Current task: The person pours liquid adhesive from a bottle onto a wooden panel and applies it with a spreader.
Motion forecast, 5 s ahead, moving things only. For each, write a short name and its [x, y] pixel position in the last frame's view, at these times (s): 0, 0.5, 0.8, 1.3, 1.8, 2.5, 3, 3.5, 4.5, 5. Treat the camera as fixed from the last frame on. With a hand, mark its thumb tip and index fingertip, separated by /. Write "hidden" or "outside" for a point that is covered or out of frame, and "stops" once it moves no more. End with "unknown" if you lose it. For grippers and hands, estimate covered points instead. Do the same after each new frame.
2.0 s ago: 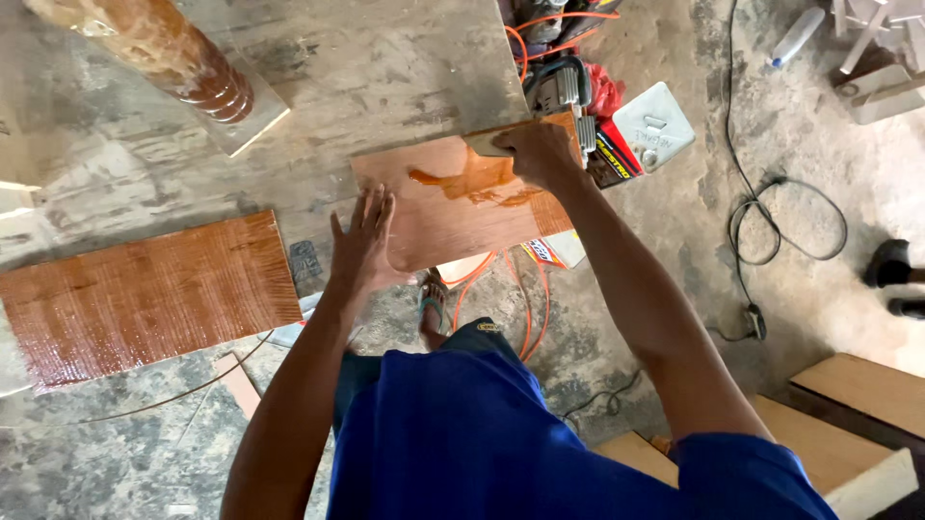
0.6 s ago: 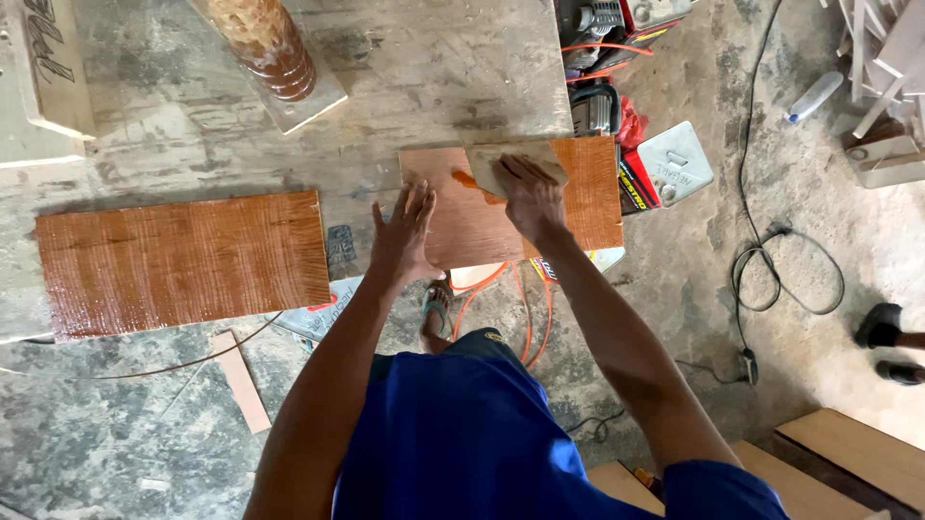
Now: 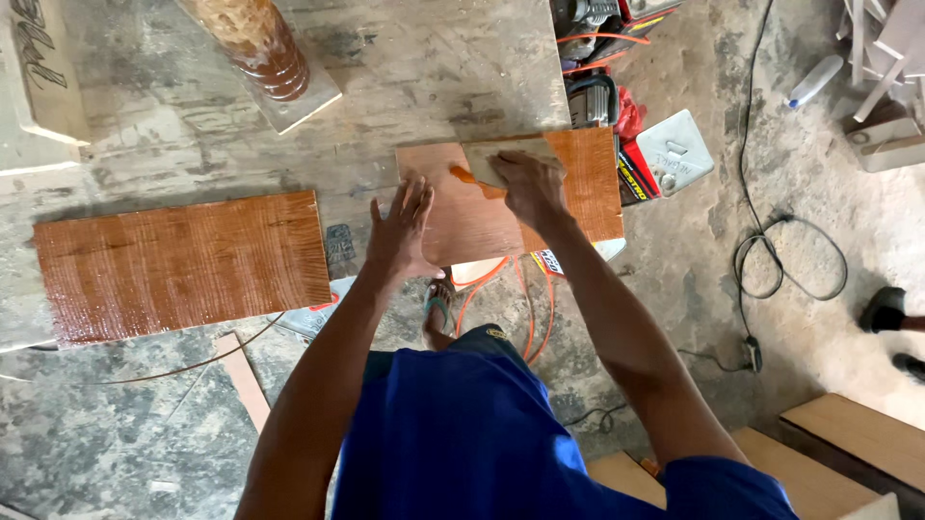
flat glue spreader: [512, 160] [523, 279] [496, 188] [472, 166] [472, 165] [505, 271] [462, 189] [456, 166] [458, 213] [522, 287]
left hand: [439, 279]/[429, 191] [430, 273]/[430, 190] [429, 280]/[421, 207] [431, 274]/[421, 209] [423, 277]/[419, 209] [416, 277]/[419, 210] [419, 275]/[414, 233] [418, 273]/[415, 233] [420, 272]/[416, 233] [428, 276]/[419, 237]
right hand: [515, 184]/[493, 161] [542, 284]/[516, 270] [508, 218]/[483, 187] [479, 187]/[450, 166] [478, 187]/[452, 166] [510, 287]/[478, 270] [468, 209]/[443, 188] [465, 187]/[438, 167] [473, 229]/[458, 224] [529, 302]/[511, 287]

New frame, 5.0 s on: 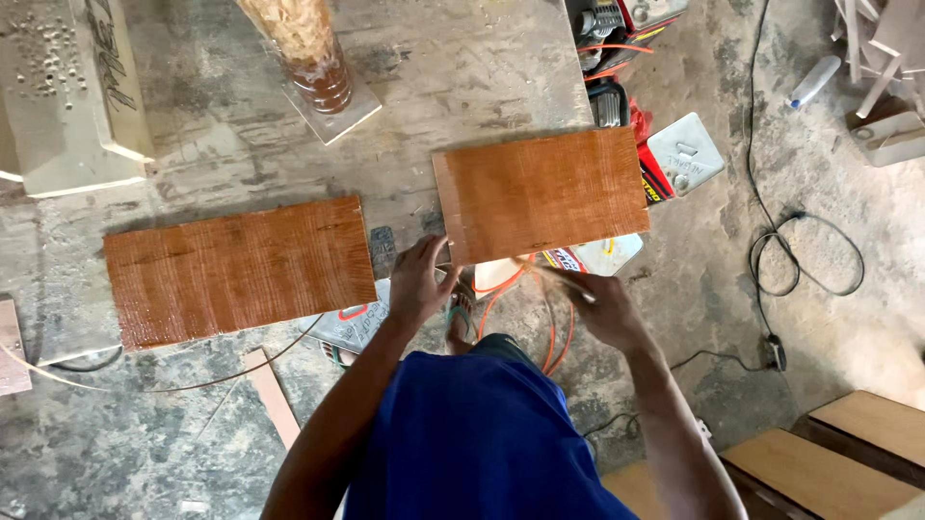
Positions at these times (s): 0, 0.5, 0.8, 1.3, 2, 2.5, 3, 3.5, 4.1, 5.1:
flat glue spreader: [555, 280] [632, 257] [638, 259] [661, 257] [624, 236] [593, 269] [610, 247] [620, 279] [588, 264] [585, 305]
reddish-brown laminate sheet: [542, 194] [539, 193] [523, 213] [534, 223] [543, 165] [551, 158] [556, 147] [556, 157] [560, 150] [561, 167]
left hand: [462, 276]/[452, 239] [449, 253]/[458, 259] [439, 284]/[442, 280] [455, 293]/[456, 282] [574, 276]/[563, 268] [517, 265]/[517, 262] [529, 261]/[527, 259] [529, 264]/[529, 262] [520, 261]/[520, 259] [532, 280]/[528, 276]
right hand: [563, 294]/[544, 281] [638, 267]/[640, 259] [640, 267]/[641, 265] [657, 266]/[661, 264] [640, 250]/[628, 230] [600, 295]/[575, 271] [622, 272]/[590, 250] [636, 291]/[606, 276] [596, 280]/[570, 268] [606, 321]/[578, 306]

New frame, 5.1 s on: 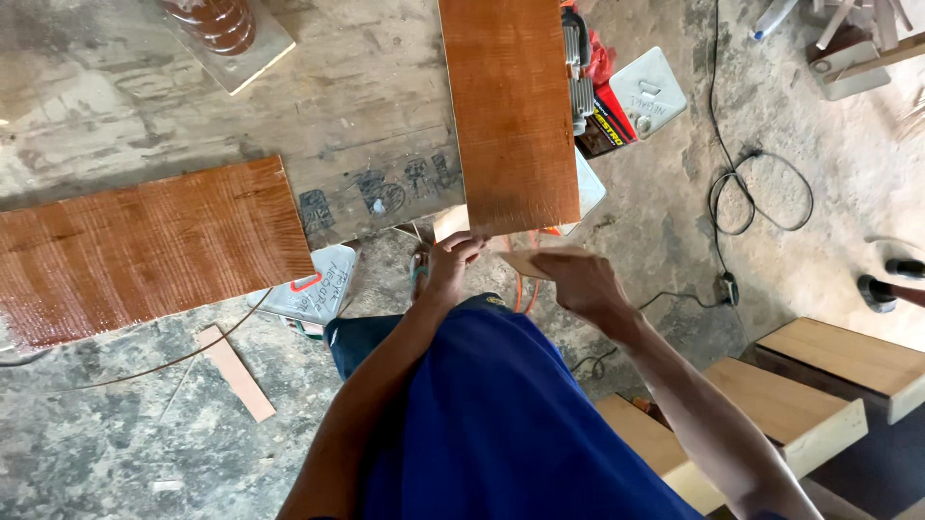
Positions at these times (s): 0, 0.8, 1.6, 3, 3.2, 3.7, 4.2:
flat glue spreader: [541, 261] [514, 245] [528, 194] [602, 198] [606, 197] [592, 186] [658, 277]
reddish-brown laminate sheet: [510, 110] [511, 110] [505, 112] [486, 145] [467, 158] [466, 149] [466, 149]
plastic glue bottle with square base: [207, 12] [207, 12] [207, 12] [207, 12] [207, 12] [207, 12] outside
left hand: [484, 238]/[480, 234] [463, 234]/[479, 231] [472, 243]/[472, 236] [339, 147]/[350, 129] [332, 125]/[338, 112] [292, 78]/[277, 77] outside
right hand: [563, 277]/[534, 263] [521, 267]/[497, 243] [533, 218]/[502, 194] [609, 217]/[608, 215] [605, 215]/[601, 214] [597, 201]/[598, 193] [663, 301]/[654, 278]

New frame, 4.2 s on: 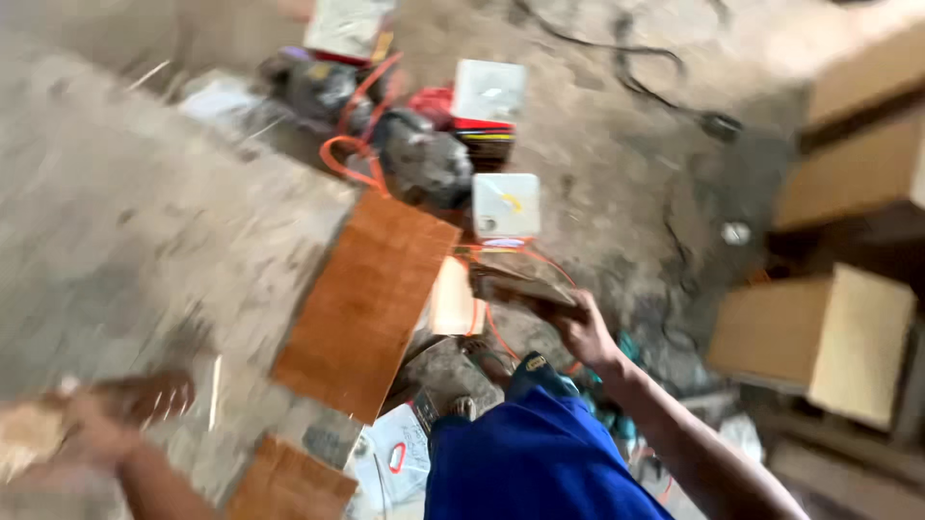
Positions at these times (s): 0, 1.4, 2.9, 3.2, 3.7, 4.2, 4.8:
flat glue spreader: [523, 290] outside outside [900, 394] [892, 353] [889, 373] [763, 367]
plastic glue bottle with square base: [79, 416] [675, 324] outside outside outside outside outside
left hand: [281, 193]/[210, 178] [636, 357]/[629, 280] [902, 195]/outside [897, 211]/[923, 186] [912, 239]/outside outside [913, 344]/[912, 350]
right hand: [543, 303]/[522, 293] outside outside [883, 386]/[898, 378] [884, 346]/[901, 343] [873, 372]/[897, 373] [765, 365]/[760, 367]

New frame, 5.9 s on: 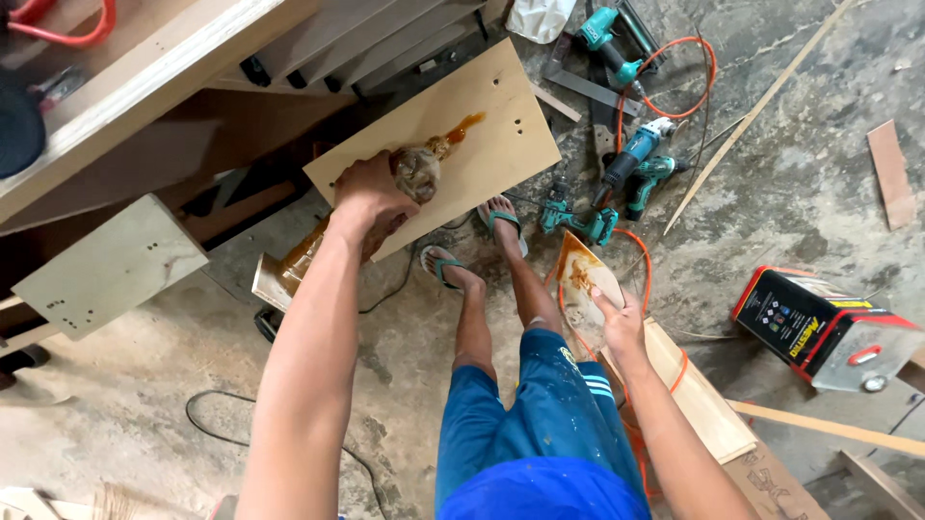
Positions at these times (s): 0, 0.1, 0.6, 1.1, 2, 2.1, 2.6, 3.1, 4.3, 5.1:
flat glue spreader: [587, 286] [581, 277] [497, 226] [418, 219] [437, 208] [442, 202] [415, 223] [453, 209] [454, 160] [484, 94]
plastic glue bottle with square base: [361, 214] [351, 220] [320, 270] [312, 288] [304, 331] [304, 321] [326, 315] [330, 305] stops
left hand: [410, 208]/[392, 170] [399, 220]/[378, 181] [369, 262]/[328, 221] [349, 298]/[313, 259] [316, 320]/[293, 334] [313, 311]/[295, 326] [339, 313]/[327, 324] [358, 299]/[337, 286] [392, 246]/[353, 196] [397, 239]/[352, 196]
right hand: [586, 286]/[589, 285] [576, 280]/[580, 279] [502, 241]/[496, 222] [439, 237]/[390, 230] [461, 228]/[429, 215] [442, 211]/[417, 201] [407, 225]/[397, 187] [472, 234]/[431, 210] [476, 186]/[430, 168] [498, 122]/[456, 104]

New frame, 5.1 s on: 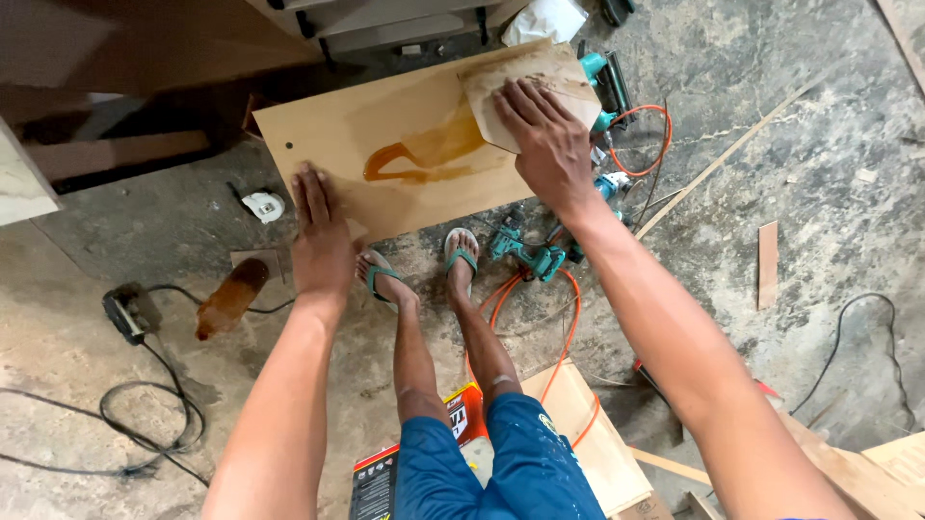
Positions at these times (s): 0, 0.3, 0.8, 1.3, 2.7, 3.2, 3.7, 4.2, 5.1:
flat glue spreader: [529, 95] [520, 94] [518, 94] [518, 96] [523, 111] [544, 228] [539, 98] [521, 127] [565, 140]
left hand: [362, 240]/[321, 174] [361, 242]/[323, 173] [349, 243]/[320, 174] [343, 236]/[320, 174] [359, 243]/[324, 172] [361, 247]/[322, 176] [350, 252]/[319, 183] stops
right hand: [533, 132]/[494, 97] [526, 131]/[491, 94] [527, 132]/[489, 97] [528, 131]/[487, 100] [540, 134]/[490, 113] [581, 234]/[542, 219] [556, 144]/[520, 140] [543, 147]/[521, 166] [581, 169]/[559, 178]

